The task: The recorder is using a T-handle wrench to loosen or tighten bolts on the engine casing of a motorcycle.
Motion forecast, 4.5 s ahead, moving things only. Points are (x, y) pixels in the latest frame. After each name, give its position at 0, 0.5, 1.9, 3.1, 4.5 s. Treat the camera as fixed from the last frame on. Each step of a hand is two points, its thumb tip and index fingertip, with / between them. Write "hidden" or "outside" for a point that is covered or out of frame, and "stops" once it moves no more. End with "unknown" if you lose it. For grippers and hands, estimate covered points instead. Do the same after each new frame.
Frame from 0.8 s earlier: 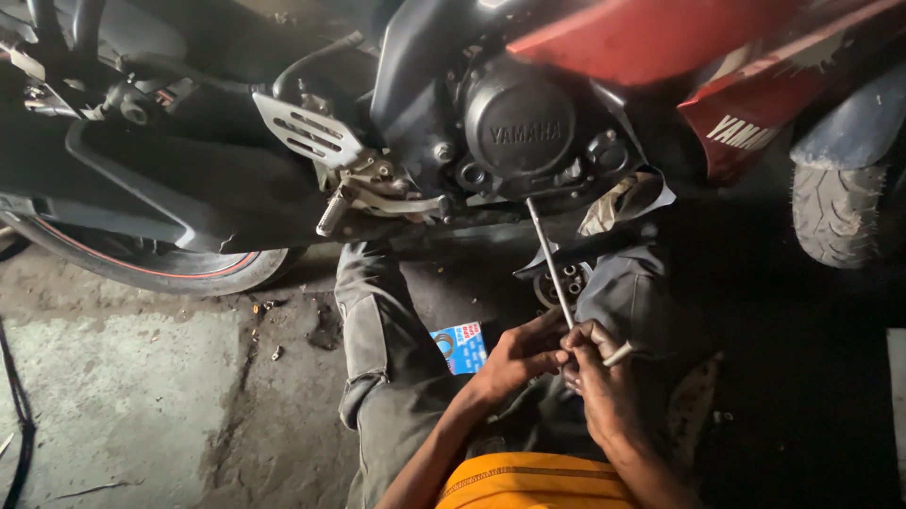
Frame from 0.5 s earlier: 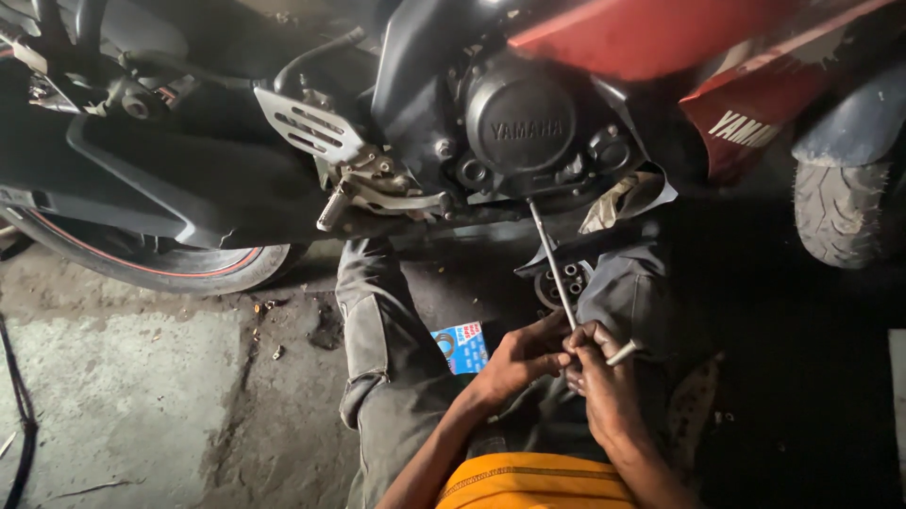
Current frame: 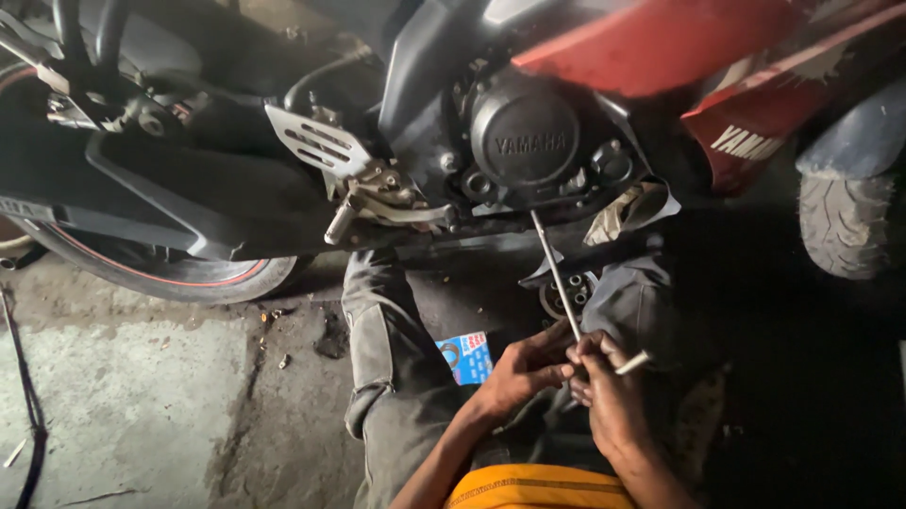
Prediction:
metal T-handle wrench: (563, 301) (560, 293) (558, 293) (589, 314) (616, 288)
left hand: (572, 373)/(573, 317) (577, 415)/(576, 331) (543, 348)/(516, 274) (599, 327)/(586, 294) (620, 300)/(622, 288)
right hand: (582, 353)/(581, 354) (569, 350)/(563, 351) (557, 366)/(558, 356) (607, 372)/(615, 367) (614, 349)/(629, 352)

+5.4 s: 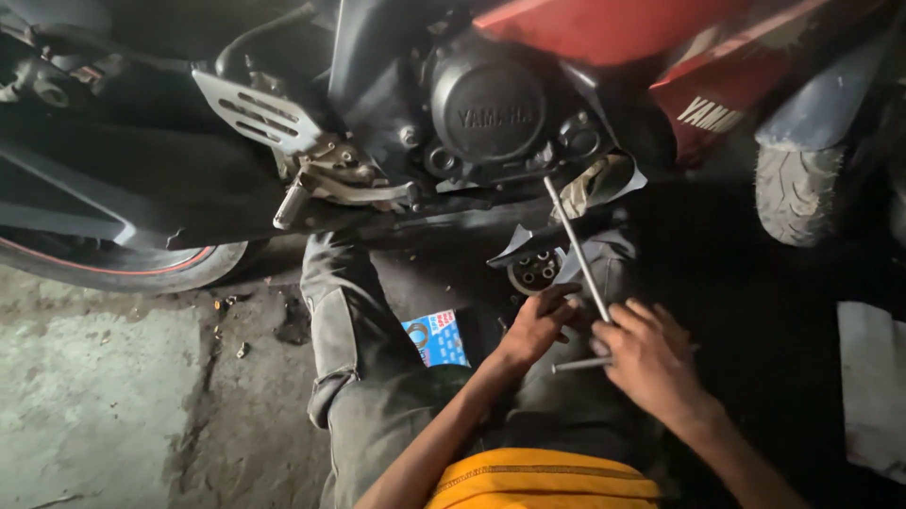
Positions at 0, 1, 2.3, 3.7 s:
metal T-handle wrench: (586, 271) (584, 268) (513, 233) (554, 359)
left hand: (575, 303)/(581, 290) (578, 308)/(588, 299) (538, 245)/(541, 233) (490, 379)/(489, 376)
right hand: (597, 348)/(596, 327) (617, 292)/(602, 330) (522, 338)/(547, 333) (544, 358)/(548, 363)

